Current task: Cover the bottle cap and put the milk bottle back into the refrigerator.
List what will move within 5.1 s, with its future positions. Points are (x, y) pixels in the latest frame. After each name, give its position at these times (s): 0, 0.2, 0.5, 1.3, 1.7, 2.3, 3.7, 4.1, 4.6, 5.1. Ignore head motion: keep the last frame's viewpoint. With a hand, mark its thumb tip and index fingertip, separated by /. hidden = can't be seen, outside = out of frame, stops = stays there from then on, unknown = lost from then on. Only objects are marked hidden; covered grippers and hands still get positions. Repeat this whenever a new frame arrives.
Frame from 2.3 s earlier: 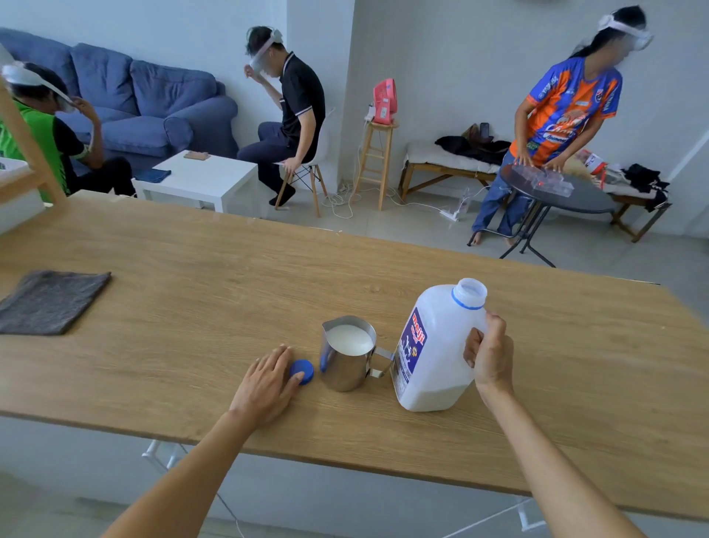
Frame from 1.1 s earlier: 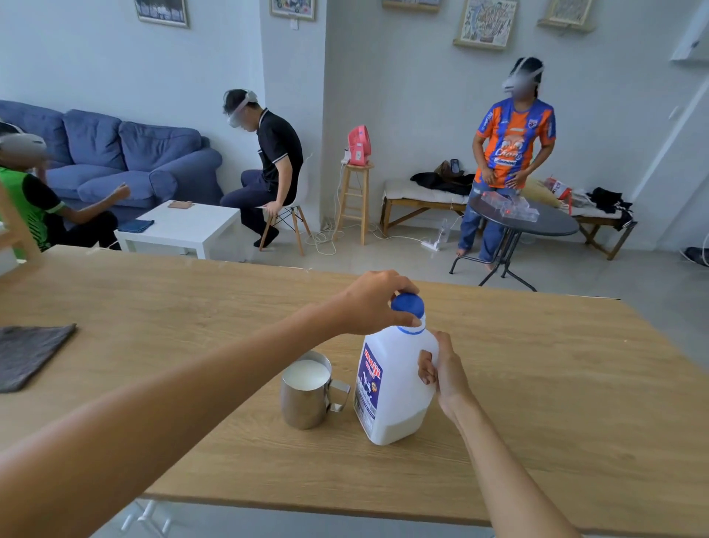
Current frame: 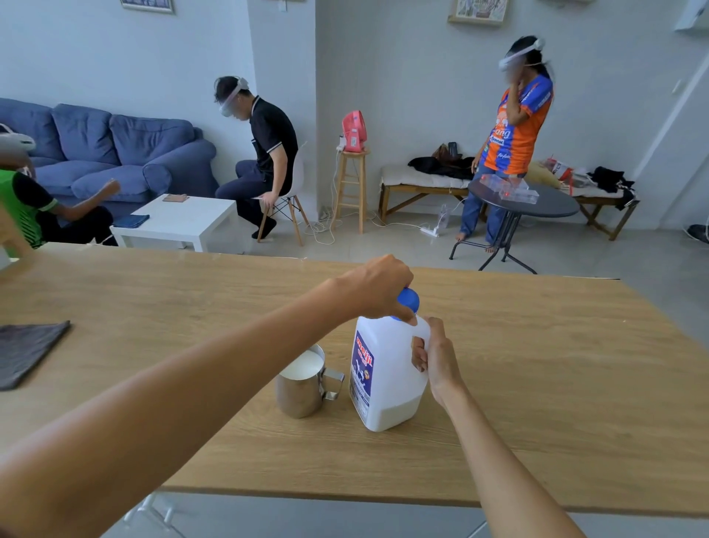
blue bottle cap: (407, 301) (404, 301) (404, 302) (405, 299) (405, 302) (402, 304) (135, 396) outside hidden hidden
white plastic milk bottle: (389, 369) (388, 369) (389, 368) (388, 368) (389, 369) (388, 371) (145, 506) outside hidden hidden
left hand: (420, 317)/(397, 293) (409, 317)/(413, 291) (406, 334)/(420, 278) (421, 312)/(401, 278) (416, 316)/(409, 293) (403, 314)/(399, 287) outside outside unknown
right hand: (422, 320)/(424, 348) (421, 318)/(418, 344) (422, 317)/(426, 344) (422, 317)/(420, 342) (423, 317)/(421, 342) (423, 318)/(426, 354) (135, 424)/(175, 459) unknown

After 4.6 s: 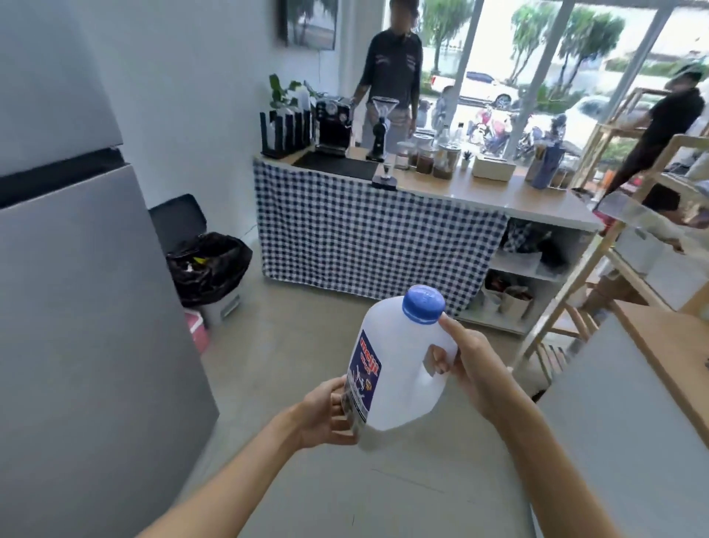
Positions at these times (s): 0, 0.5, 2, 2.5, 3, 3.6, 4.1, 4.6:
blue bottle cap: (423, 303) (197, 299) (4, 340) (41, 356) (158, 347) (335, 341) (369, 313) (324, 267)
white plastic milk bottle: (397, 367) (201, 382) outside (37, 454) (157, 440) (326, 423) (355, 380) (304, 316)
grey lower refrigerator door: (83, 366) (83, 366) (38, 377) (55, 383) (119, 397) (213, 375) (250, 331) (258, 301)
left hand: (357, 381)/(353, 406) (172, 419)/(187, 440) outside outside outside (260, 295)/(240, 248) (314, 223)/(303, 199) (275, 187)/(267, 165)
right hand: (433, 314)/(420, 348) (206, 313)/(196, 343) (15, 351)/(47, 379) (50, 367)/(84, 393) (171, 358)/(184, 375) (344, 355)/(351, 371) (376, 323)/(376, 343) (329, 274)/(326, 287)

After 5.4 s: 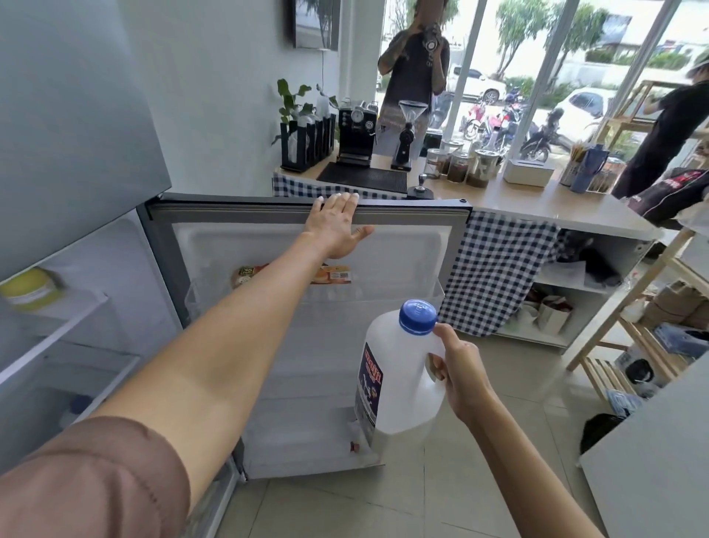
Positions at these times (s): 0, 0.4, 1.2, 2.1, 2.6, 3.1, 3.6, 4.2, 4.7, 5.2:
blue bottle cap: (418, 315) (425, 323) (364, 400) (314, 426) (319, 405) (306, 390) (292, 401) stops
white plastic milk bottle: (399, 383) (400, 389) (349, 460) (292, 441) (295, 418) (296, 411) (294, 421) stops
left hand: (370, 224)/(352, 192) (377, 274)/(366, 254) (312, 473)/(321, 494) (271, 421)/(271, 438) (272, 404)/(272, 415) (278, 412)/(278, 418) (285, 421)/(288, 423) (272, 425)/(279, 430) (287, 429)/(274, 424) (329, 299)/(305, 273)
right hand: (428, 324)/(430, 337) (432, 329)/(425, 347) (376, 402)/(375, 417) (318, 432)/(311, 456) (324, 410)/(315, 423) (313, 392)/(306, 401) (302, 407)/(296, 421) (312, 414)/(314, 414) (355, 403)/(361, 384) (396, 307)/(403, 279)

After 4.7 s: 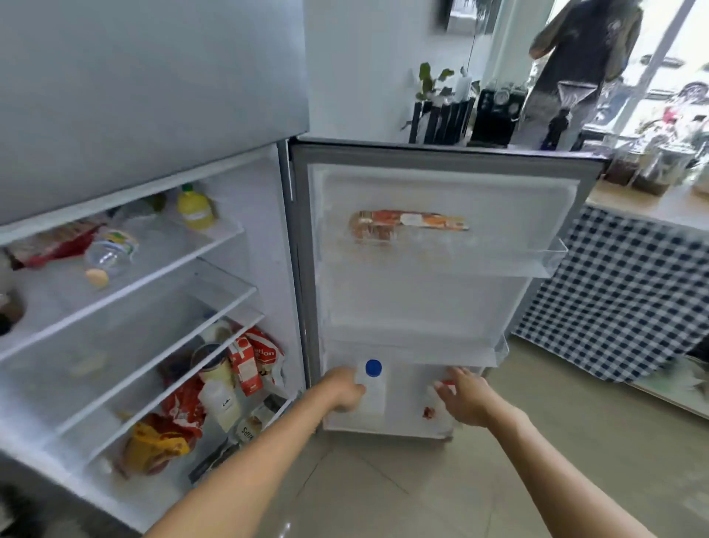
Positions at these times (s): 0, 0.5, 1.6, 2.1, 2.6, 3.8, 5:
grey lower refrigerator door: (415, 300) (415, 300) (397, 315) (404, 326) (395, 365) (265, 386) (229, 372)
left hand: (362, 383)/(350, 376) (433, 256)/(413, 228) (527, 168)/(520, 149) (552, 192)/(537, 166) (648, 294)/(637, 231) outside/(34, 353) outside
right hand: (434, 381)/(445, 368) (509, 282)/(523, 258) (579, 192)/(592, 176) (608, 241)/(616, 219) (621, 382)/(643, 315) outside/(142, 470) outside/(22, 372)

